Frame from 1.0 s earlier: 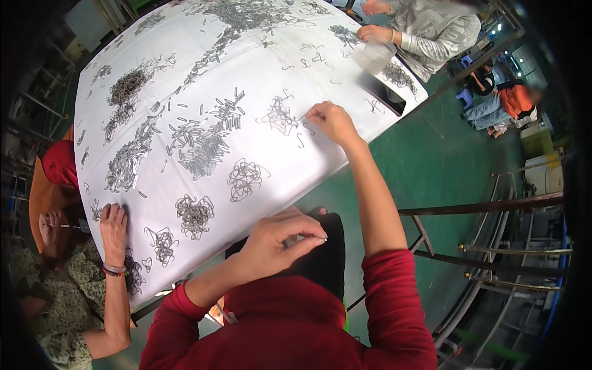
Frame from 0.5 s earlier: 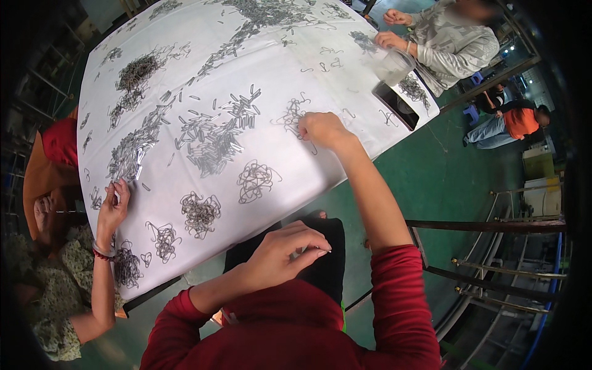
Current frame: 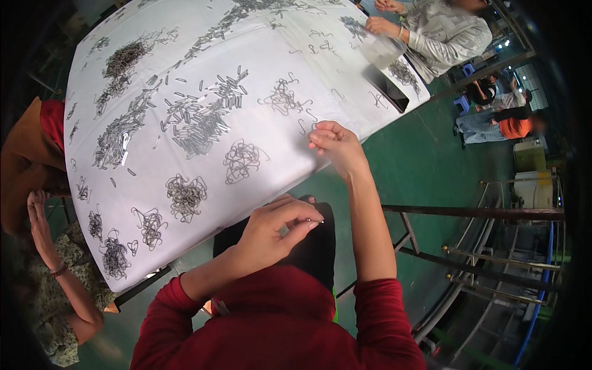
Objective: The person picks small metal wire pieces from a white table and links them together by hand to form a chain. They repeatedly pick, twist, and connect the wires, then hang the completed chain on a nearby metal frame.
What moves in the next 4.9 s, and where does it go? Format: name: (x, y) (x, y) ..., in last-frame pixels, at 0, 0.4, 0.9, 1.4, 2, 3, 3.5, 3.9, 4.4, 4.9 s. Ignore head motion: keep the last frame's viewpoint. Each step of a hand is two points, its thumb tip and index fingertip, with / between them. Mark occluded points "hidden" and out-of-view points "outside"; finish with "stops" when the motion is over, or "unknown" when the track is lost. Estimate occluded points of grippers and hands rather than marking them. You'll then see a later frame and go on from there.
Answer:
oval metal link: (321, 221) (328, 220) (322, 212) (325, 214) (322, 203) (319, 214) (317, 213) (326, 211) hidden hidden
S-shaped wire hook: (314, 128) (346, 218) (326, 216) (332, 212) (340, 210) (331, 211) (333, 208) (334, 206) (333, 208) (330, 212)
oval metal link: hidden hidden hidden hidden hidden (270, 123) (289, 146) (307, 169) (335, 205) (334, 212)
left hand: (311, 223)/(317, 217) (316, 222)/(324, 213) (312, 214)/(316, 197) (315, 216)/(320, 198) (213, 105)/(210, 101) (260, 131)/(264, 126) (258, 125)/(258, 120) (278, 141)/(276, 134) (330, 208)/(331, 203) (328, 215)/(334, 210)
right hand: (313, 135)/(314, 128) (340, 227)/(351, 206) (338, 218)/(342, 203) (337, 216)/(354, 209) (346, 216)/(369, 212) (330, 219)/(349, 212) (332, 214)/(348, 210) (332, 213)/(347, 209) (328, 212)/(339, 208) (322, 220)/(337, 213)

